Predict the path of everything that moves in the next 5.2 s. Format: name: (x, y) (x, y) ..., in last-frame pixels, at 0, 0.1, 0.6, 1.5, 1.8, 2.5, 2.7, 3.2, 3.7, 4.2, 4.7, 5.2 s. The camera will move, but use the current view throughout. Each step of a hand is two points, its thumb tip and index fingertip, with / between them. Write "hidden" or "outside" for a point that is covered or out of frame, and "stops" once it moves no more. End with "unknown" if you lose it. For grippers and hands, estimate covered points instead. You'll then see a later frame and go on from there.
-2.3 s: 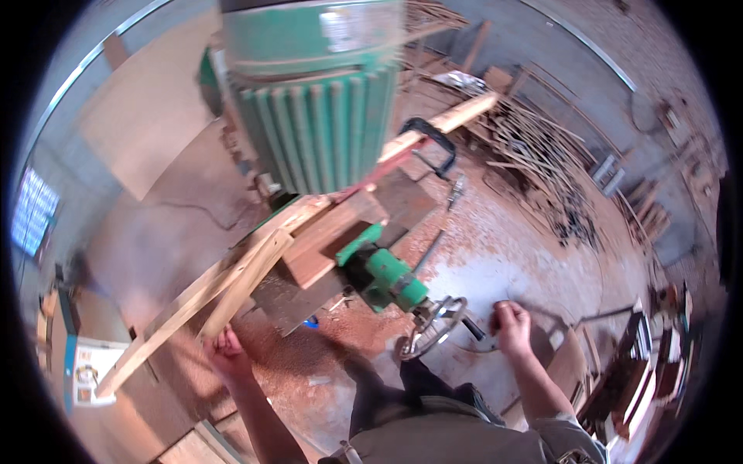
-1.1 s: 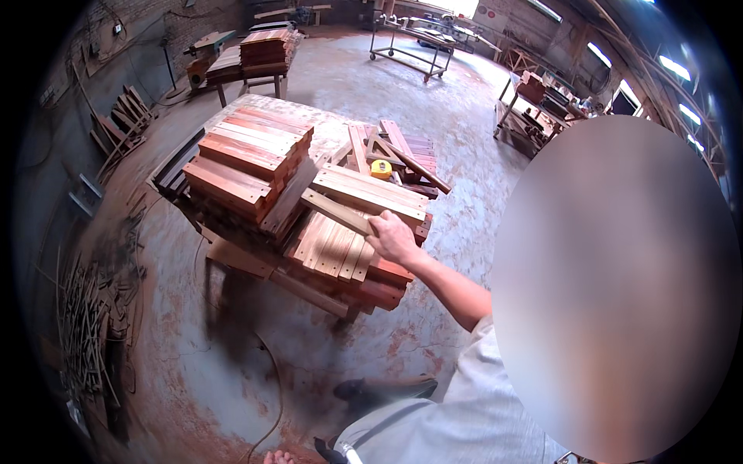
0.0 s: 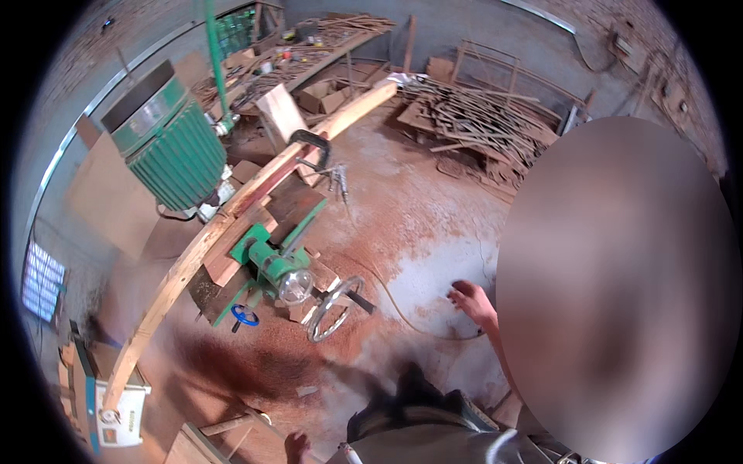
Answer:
pale wooden slat: hidden hidden hidden hidden hidden hidden hidden hidden hidden outside (235, 435) (189, 301)
metal air blow gun: (340, 181) (340, 181) (340, 179) (329, 166) (340, 175) hidden hidden hidden hidden hidden (337, 181) (337, 181)
left hand: (309, 433)/(308, 431) (309, 443)/(308, 443) (347, 446)/(347, 448) (377, 447)/(377, 451) outside outside outside outside outside outside (189, 452)/(188, 445) (152, 344)/(156, 337)
right hand: (455, 292)/(454, 286) (421, 254)/(420, 246) (349, 179)/(344, 179) (337, 173)/(333, 170) (348, 170)/(340, 168) (366, 299)/(365, 297) (376, 339)/(377, 337) (337, 373)/(339, 371) (288, 455)/(291, 452) outside (284, 422)/(277, 412) (324, 280)/(323, 282)

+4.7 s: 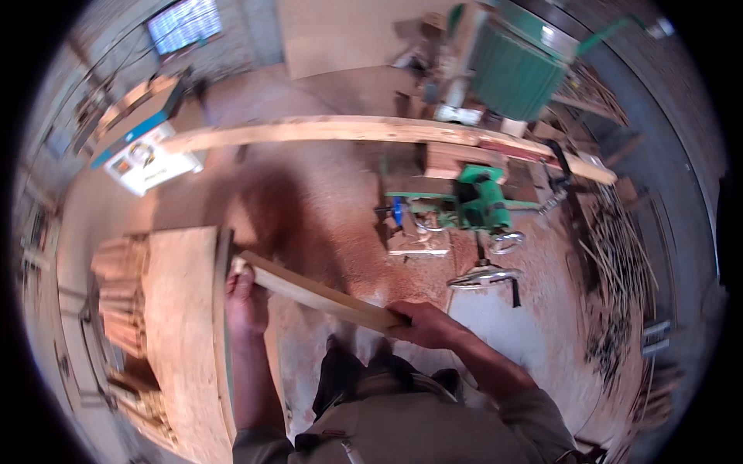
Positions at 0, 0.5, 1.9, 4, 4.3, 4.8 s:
pale wooden slat: (323, 298) (370, 154) (423, 150) (414, 150) stops
green feed lever with white grip: (621, 26) (621, 26) hidden hidden (644, 104) (632, 145)
left hand: (243, 269)/(249, 262) (302, 149)/(310, 148) (379, 135)/(374, 142) (370, 138)/(368, 146) stops
right hand: (392, 327)/(390, 313) (535, 259)/(528, 258) (542, 226)/(530, 226) unknown

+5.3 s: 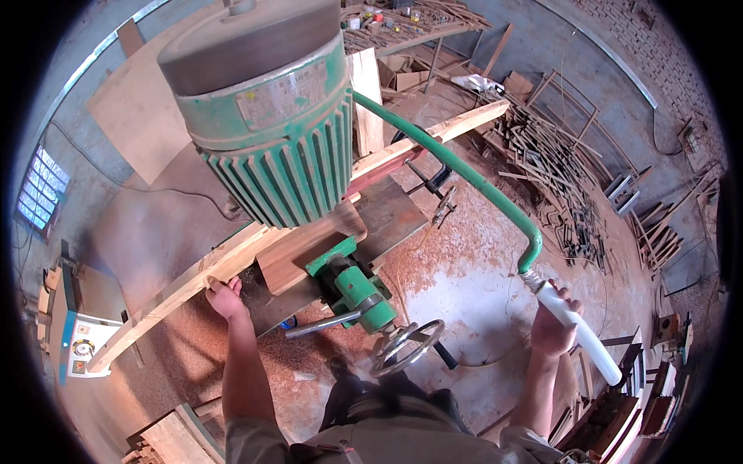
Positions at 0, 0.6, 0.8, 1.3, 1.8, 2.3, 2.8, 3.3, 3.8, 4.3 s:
pale wooden slat: (259, 244) (275, 232) (264, 243) (266, 243) (168, 317) (251, 307) (238, 269) (239, 256) (265, 245) (264, 245)
green feed lever with white grip: (502, 202) outside outside outside outside outside outside outside outside hidden
metal vise clamp lever: (317, 326) (317, 326) (317, 326) (409, 276) (402, 274) (402, 274) (402, 274) (402, 274) (402, 274) (338, 288)
left hand: (210, 276)/(215, 277) (221, 268)/(230, 268) (218, 275)/(225, 276) (219, 275)/(227, 273) (135, 326)/(131, 318) (210, 364)/(224, 359) (180, 313)/(187, 306) (182, 287)/(187, 282) (208, 276)/(214, 274) (212, 277)/(216, 274)

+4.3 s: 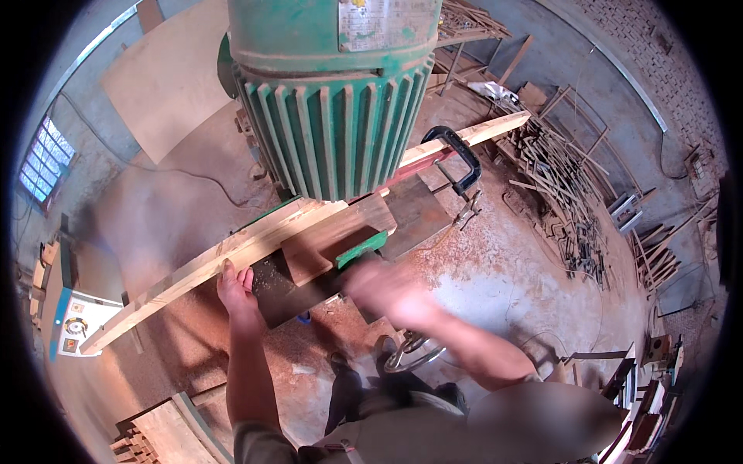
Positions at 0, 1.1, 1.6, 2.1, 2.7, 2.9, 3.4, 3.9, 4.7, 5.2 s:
green feed lever with white grip: hidden hidden hidden (601, 49) (610, 101) (604, 121) (583, 177) (544, 215) outside hidden
metal vise clamp lever: (369, 282) (343, 320) (343, 320) (343, 320) (343, 320) (343, 320) (343, 320) (343, 320) (343, 320) (382, 282)

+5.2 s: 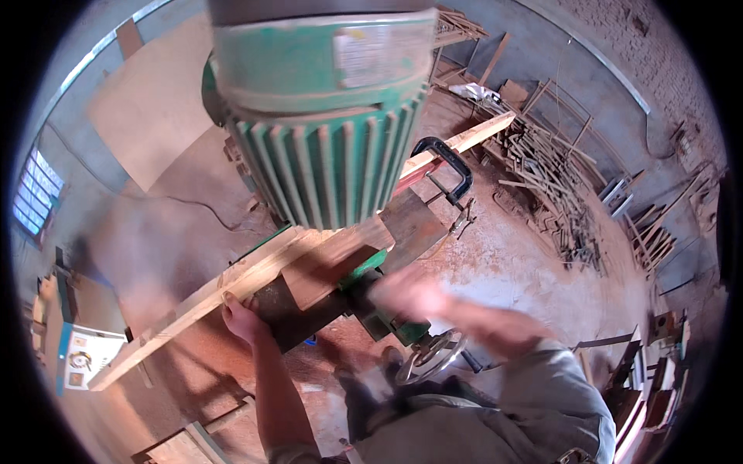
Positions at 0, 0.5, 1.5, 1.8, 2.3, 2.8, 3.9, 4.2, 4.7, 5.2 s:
pale wooden slat: (276, 261) (256, 274) (560, 378) (602, 431) outside outside hidden hidden hidden hidden
metal vise clamp lever: (389, 299) (435, 284) stops
left hand: (227, 292)/(232, 291) (200, 310)/(204, 304) (482, 400)/(491, 383) (524, 420)/(525, 412) (517, 404)/(516, 394) (472, 408)/(473, 397) outside outside outside outside
right hand: (383, 292)/(380, 303) (499, 282)/(493, 290) (550, 389)/(544, 372) (579, 442)/(577, 443) outside outside (395, 453)/(398, 449) (373, 446)/(377, 444) (398, 418)/(402, 415) (389, 436)/(391, 432)

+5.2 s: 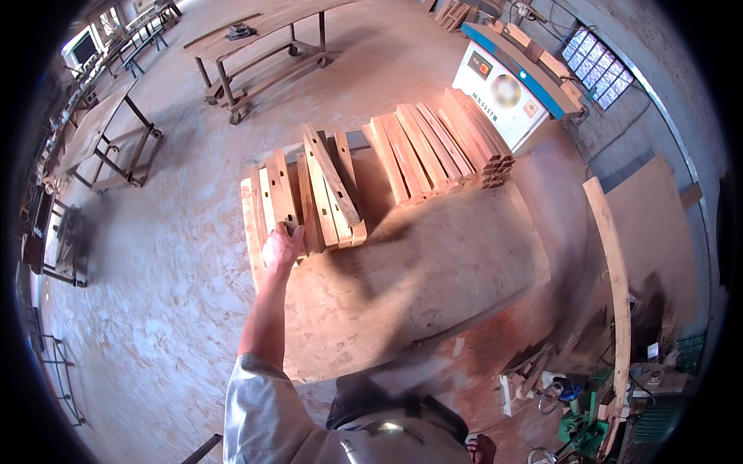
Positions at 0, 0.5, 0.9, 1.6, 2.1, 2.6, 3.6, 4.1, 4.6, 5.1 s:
pale wooden slat: (286, 198) (289, 205) (318, 269) (465, 336) (528, 401) (569, 420) (601, 368) (596, 371) (597, 374) (598, 379)
metal vise clamp lever: hidden hidden hidden hidden hidden hidden (578, 457) (578, 457) (578, 457) (605, 426)
left hand: (302, 229)/(284, 230) (302, 230)/(295, 239) (335, 310)/(338, 296) (471, 365)/(475, 349) (534, 358)/(535, 345) (590, 378)/(587, 377) (617, 342)/(613, 341) (612, 348)/(608, 347) (611, 355)/(606, 352) (610, 359)/(606, 355)
right hand: (481, 436)/(474, 435) (483, 426)/(479, 427) (478, 422)/(473, 423) (465, 406)/(472, 390) (543, 439)/(545, 432) (574, 459)/(569, 453) outside outside outside (612, 420)/(605, 420)

